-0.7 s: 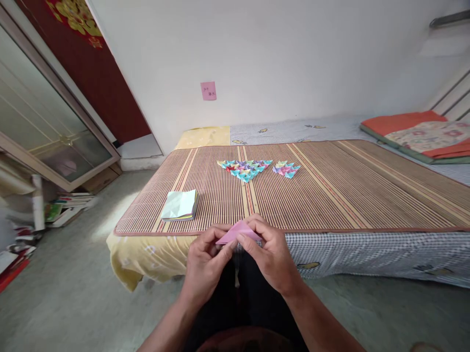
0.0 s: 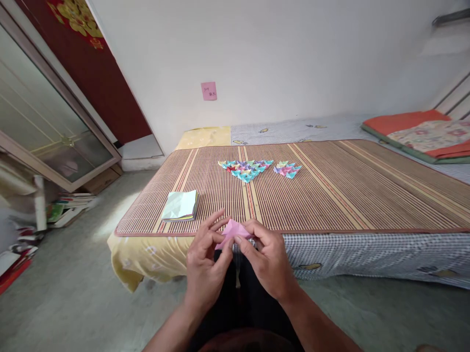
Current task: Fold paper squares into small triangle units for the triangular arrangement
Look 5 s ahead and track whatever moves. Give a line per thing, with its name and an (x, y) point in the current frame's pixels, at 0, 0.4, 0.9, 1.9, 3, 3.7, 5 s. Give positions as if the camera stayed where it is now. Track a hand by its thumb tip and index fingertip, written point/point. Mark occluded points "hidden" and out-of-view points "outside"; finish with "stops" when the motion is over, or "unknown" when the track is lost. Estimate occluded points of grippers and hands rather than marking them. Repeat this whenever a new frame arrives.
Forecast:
pink origami paper: (235, 233) (236, 231) (237, 233) (242, 237) (238, 244) (238, 244) (237, 234)
left hand: (232, 238)/(232, 248) (233, 235)/(231, 237) (233, 236)/(228, 239) (235, 229)/(236, 233) (236, 232)/(233, 239) (236, 232)/(229, 241) (235, 228)/(230, 237)
right hand: (237, 235)/(237, 242) (240, 233)/(241, 245) (239, 234)/(242, 246) (238, 235)/(245, 242) (245, 229)/(252, 244) (256, 221)/(257, 240) (232, 254)/(234, 256)

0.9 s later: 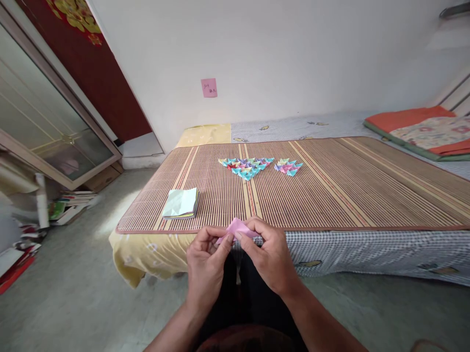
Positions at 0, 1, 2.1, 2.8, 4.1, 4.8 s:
pink origami paper: (237, 230) (242, 235) (239, 241) (238, 241) (237, 231) (242, 233)
left hand: (234, 233)/(228, 236) (235, 226)/(236, 231) (237, 229)/(233, 236) (236, 229)/(229, 238) (236, 225)/(230, 234) (241, 227)/(236, 233)
right hand: (240, 231)/(242, 243) (238, 232)/(245, 239) (245, 227)/(253, 241) (256, 218)/(257, 237) (232, 252)/(234, 253) (240, 238)/(245, 242)

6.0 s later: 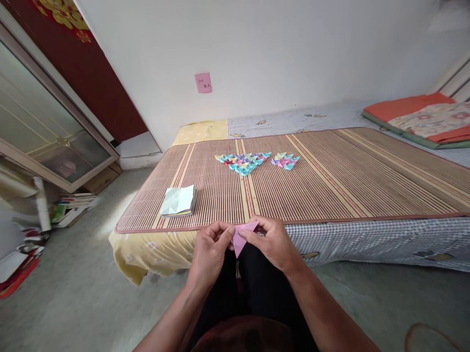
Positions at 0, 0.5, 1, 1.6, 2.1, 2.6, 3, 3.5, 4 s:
pink origami paper: (242, 236) (239, 231) (237, 226) (235, 226) (242, 232) (243, 233) (243, 234) (240, 234) (237, 227)
left hand: (238, 226)/(237, 235) (235, 223)/(232, 233) (233, 220)/(231, 232) (234, 221)/(230, 230) (236, 225)/(237, 233) (237, 225)/(239, 234) (236, 225)/(237, 236) (237, 227)/(234, 235) (233, 223)/(226, 233)
right hand: (240, 229)/(247, 237) (237, 229)/(243, 242) (234, 240)/(238, 248) (234, 244)/(242, 258) (247, 226)/(256, 240) (253, 219)/(254, 241) (260, 213)/(257, 235) (256, 216)/(248, 236) (235, 243)/(245, 257)

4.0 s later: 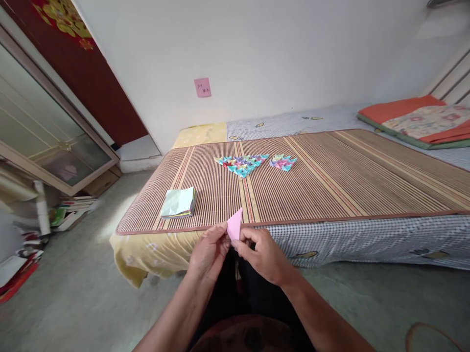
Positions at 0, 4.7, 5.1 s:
pink origami paper: (235, 226) (215, 225) (218, 176)
left hand: (231, 222)/(225, 232) (221, 211)/(221, 220) (222, 174)/(221, 172)
right hand: (233, 242)/(243, 254) (244, 226)/(243, 234) (231, 156)/(227, 159)

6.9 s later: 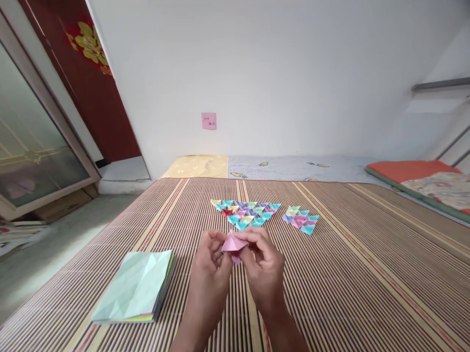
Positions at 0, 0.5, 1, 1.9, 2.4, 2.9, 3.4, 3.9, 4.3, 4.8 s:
pink origami paper: (234, 245) (236, 244) (242, 249) (241, 252) (242, 257) (240, 260) (248, 257) (246, 259) (246, 254) (251, 259)
left hand: (234, 246)/(228, 243) (228, 247)/(229, 248) (231, 241)/(234, 238) (232, 238)/(240, 244) (240, 249)/(238, 254) (235, 247)/(235, 250) (245, 247)/(249, 256) (252, 250)/(261, 260) (261, 261)/(260, 260) (246, 271)/(254, 249)
right hand: (241, 242)/(235, 238) (246, 246)/(236, 243) (249, 236)/(243, 241) (248, 238)/(240, 240) (244, 242)/(237, 246) (242, 242)/(236, 245) (250, 238)/(246, 247) stops

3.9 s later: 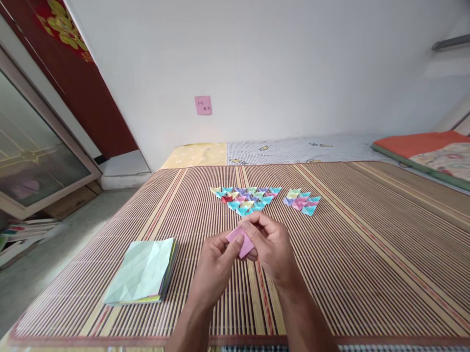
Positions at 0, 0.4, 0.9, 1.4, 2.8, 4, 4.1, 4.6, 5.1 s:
pink origami paper: (242, 242) (242, 237) (247, 242) (249, 244) (232, 233) (236, 244) (239, 244) (248, 243) (242, 224)
left hand: (248, 234)/(257, 243) (256, 244)/(257, 242) (243, 254)/(250, 232) (245, 249)/(257, 239) (227, 227)/(225, 233) (231, 228)/(229, 238) (233, 229)/(232, 240) (243, 235)/(239, 242) (234, 230)/(231, 233)
right hand: (242, 222)/(241, 230) (245, 219)/(243, 227) (243, 221)/(244, 228) (241, 223)/(240, 231) (238, 225)/(239, 232) (242, 229)/(242, 241) (242, 227)/(243, 241) (242, 226)/(246, 238) (237, 231)/(236, 235)

